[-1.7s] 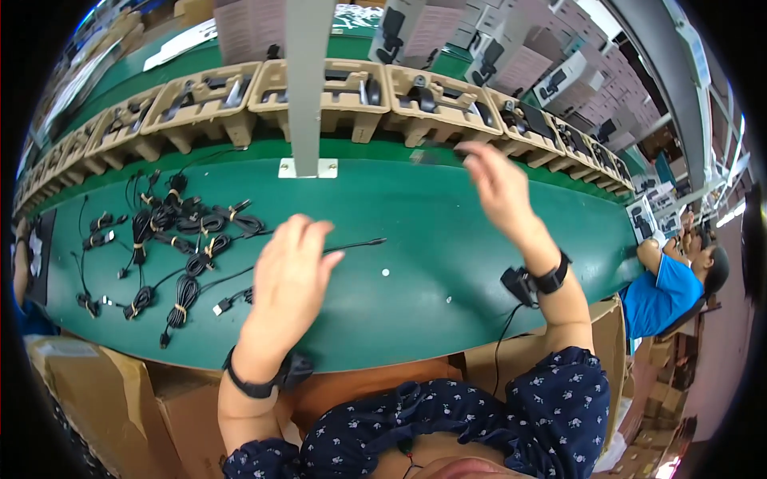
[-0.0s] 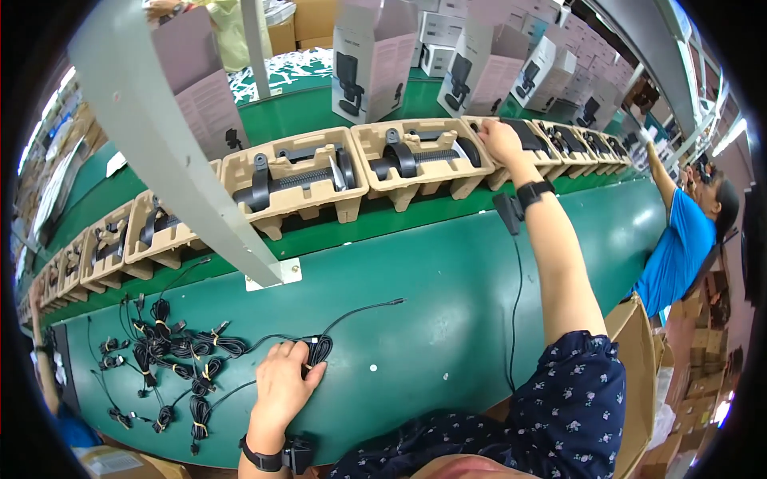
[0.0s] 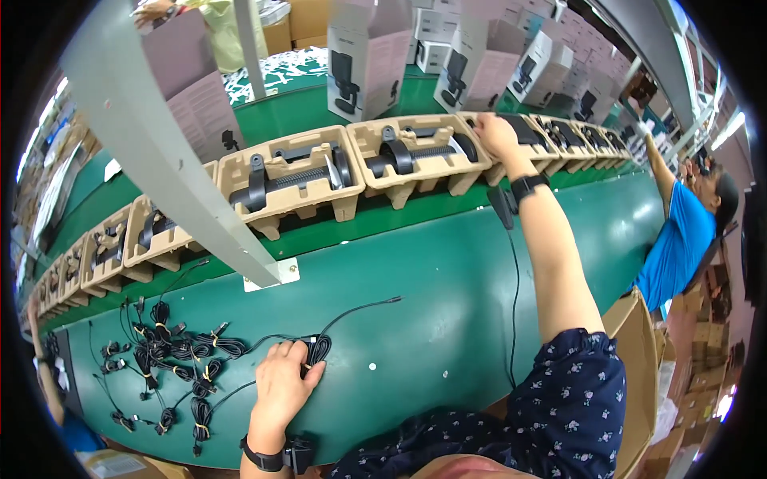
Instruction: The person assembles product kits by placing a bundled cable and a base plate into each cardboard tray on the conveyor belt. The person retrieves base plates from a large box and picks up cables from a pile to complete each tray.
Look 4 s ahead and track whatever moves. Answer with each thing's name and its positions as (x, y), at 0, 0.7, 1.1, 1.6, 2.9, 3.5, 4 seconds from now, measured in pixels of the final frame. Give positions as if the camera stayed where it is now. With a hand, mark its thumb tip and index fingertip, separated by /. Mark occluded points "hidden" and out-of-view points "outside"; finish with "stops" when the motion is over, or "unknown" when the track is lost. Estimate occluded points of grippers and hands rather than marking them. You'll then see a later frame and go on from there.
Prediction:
bundled black cable: (316, 351) (307, 345) (301, 339) (264, 325) (235, 330) (251, 332) (264, 336)
stack of black base plates: hidden hidden hidden (497, 403) (473, 414) (498, 404) (602, 371)
left hand: (321, 367)/(303, 366) (303, 352)/(285, 354) (294, 342)/(278, 344) (260, 330)/(244, 337) (233, 337)/(221, 346) (247, 338)/(236, 345) (260, 342)/(248, 351)
right hand: (473, 128)/(479, 126) (509, 101)/(526, 74) (670, 220)/(663, 217) (582, 366)/(585, 363) (472, 424)/(483, 403) (493, 414)/(506, 395) (612, 385)/(622, 354)

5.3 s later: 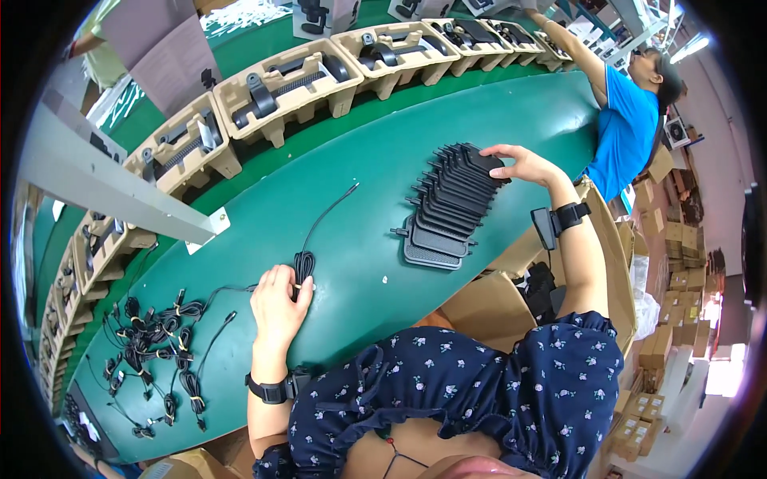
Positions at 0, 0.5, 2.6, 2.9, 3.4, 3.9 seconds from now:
bundled black cable: (302, 268) (297, 271) (326, 245) (265, 195) (284, 254) (400, 56)
left hand: (309, 281)/(293, 285) (304, 284)/(288, 287) (323, 263)/(302, 261) (288, 260)/(213, 239) (293, 275)/(310, 281) (214, 299)/(195, 280)
right hand: (494, 173)/(485, 152) (483, 184)/(472, 147) (329, 220)/(285, 210) (286, 202)/(266, 195) (283, 264)/(274, 250) (416, 66)/(410, 48)

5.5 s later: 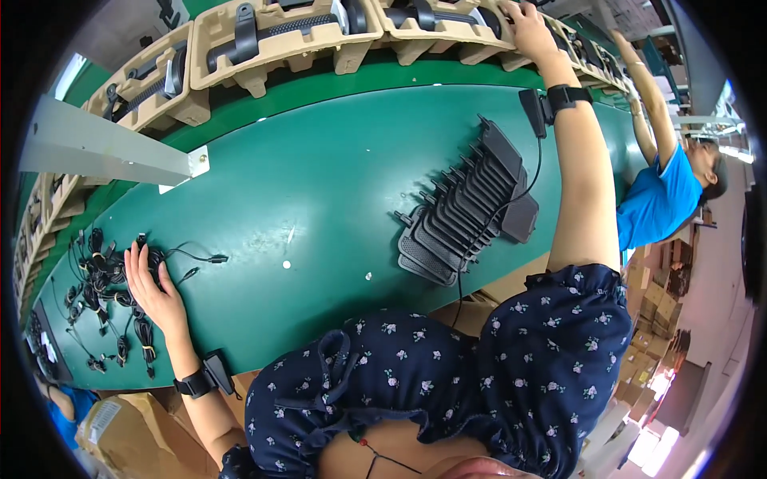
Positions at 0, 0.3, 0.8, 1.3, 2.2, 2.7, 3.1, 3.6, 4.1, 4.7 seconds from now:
bundled black cable: (153, 261) (153, 262) (155, 257) (156, 266) (204, 211) (228, 305) (369, 59) (488, 2) outside (496, 5)
bundled black cable: (145, 335) (145, 335) (145, 335) (145, 335) (145, 335) (145, 335) (145, 335) (177, 321) (201, 303) (198, 293)
black base plate: (520, 218) (520, 218) (529, 229) outside hidden hidden hidden hidden hidden hidden
left hand: (159, 262)/(144, 244) (159, 262)/(143, 247) (158, 260)/(142, 243) (153, 281)/(143, 259) (226, 270)/(132, 251) (243, 287)/(254, 279) (156, 317)/(132, 312) (175, 326)/(169, 328) (199, 301)/(194, 309) (198, 291)/(192, 301)
right hand: (515, 21)/(509, 6) (539, 127)/(537, 87) (539, 208)/(542, 187) outside (233, 220)/(216, 190) (242, 303)/(216, 287) (393, 71)/(381, 37) outside outside (507, 6)/outside

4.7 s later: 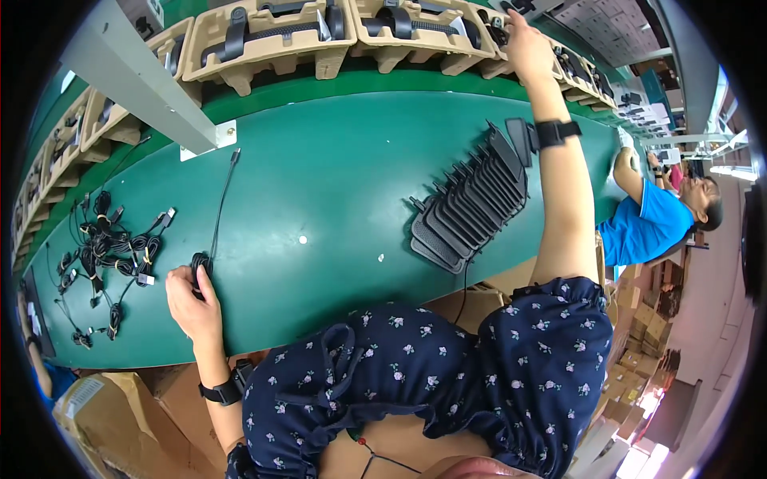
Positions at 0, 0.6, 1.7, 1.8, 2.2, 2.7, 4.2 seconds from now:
bundled black cable: (200, 268) (200, 262) (203, 269) (206, 267) (253, 239) (180, 169) (498, 23)
bundled black cable: (115, 319) (115, 319) (115, 319) (115, 319) (115, 319) (115, 319) (168, 288)
bundled black cable: (149, 254) (149, 254) (149, 254) (149, 254) (149, 254) (149, 254) (171, 235)
black base plate: (506, 153) (504, 151) (453, 14) (457, 21) hidden hidden hidden
left hand: (200, 267)/(193, 276) (200, 262)/(192, 269) (200, 268)/(193, 277) (203, 268)/(196, 274) (253, 247)/(237, 241) (248, 255)/(195, 205) (166, 303)/(155, 295)
right hand: (510, 30)/(512, 17) (511, 169)/(509, 141) (463, 5)/outside (462, 11)/outside (283, 212)/(229, 171) (183, 180)/(180, 171) (499, 12)/(511, 10)

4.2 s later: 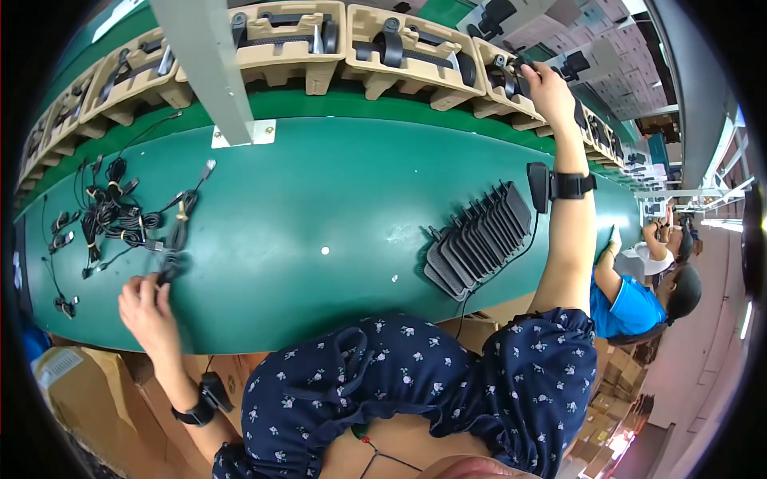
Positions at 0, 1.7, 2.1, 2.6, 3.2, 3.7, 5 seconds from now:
bundled black cable: (523, 74) (506, 66) (505, 66) (504, 67) (490, 92) hidden hidden
bundled black cable: (169, 271) (274, 231) (270, 228) (263, 228) (266, 220) (271, 227) (262, 187)
bundled black cable: (181, 218) (241, 184) stops
black base plate: (519, 207) (519, 207) (519, 207) (519, 207) (489, 192) (511, 104) hidden
left hand: (162, 286)/(153, 275) (267, 247)/(259, 230) (264, 242)/(256, 227) (256, 242)/(248, 228) (257, 234)/(249, 220) (260, 241)/(253, 226) (261, 243)/(191, 195)
right hand: (526, 65)/(536, 63) (499, 67)/(505, 67) (500, 69)/(506, 61) (502, 71)/(508, 62) (485, 205)/(497, 189) (513, 101)/(516, 101) (291, 186)/(287, 174)

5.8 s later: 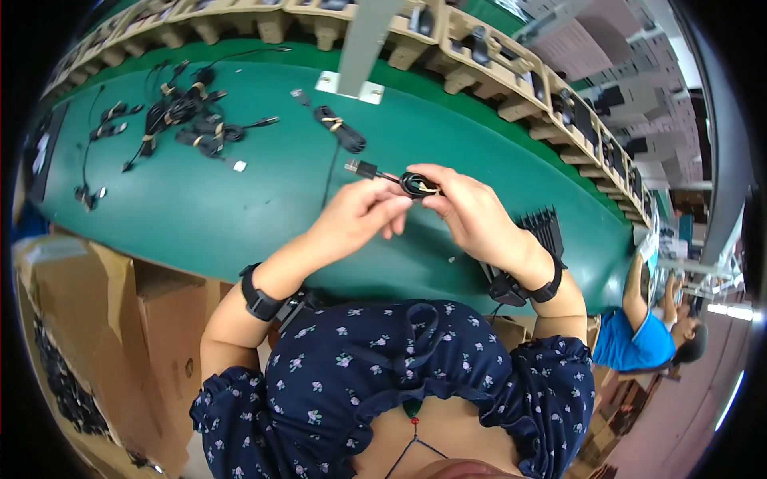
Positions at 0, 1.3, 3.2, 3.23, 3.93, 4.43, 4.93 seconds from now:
bundled black cable: (419, 186) (568, 92) hidden hidden hidden hidden hidden
bundled black cable: (339, 128) (326, 173) (318, 165) (319, 164) (319, 163) (321, 169) (323, 170)
black base plate: hidden hidden (552, 219) (552, 219) (568, 205) (601, 140) (609, 135)
left hand: (401, 199)/(411, 204) (325, 188)/(325, 160) (317, 174)/(315, 152) (317, 174)/(315, 152) (321, 173)/(318, 150) (318, 181)/(316, 157) (321, 183)/(318, 158)
right hand: (431, 205)/(420, 172) (565, 88)/(573, 95) (554, 238)/(562, 202) (552, 240)/(559, 206) (570, 216)/(575, 207) (616, 139)/(615, 129) (608, 124)/(605, 109)

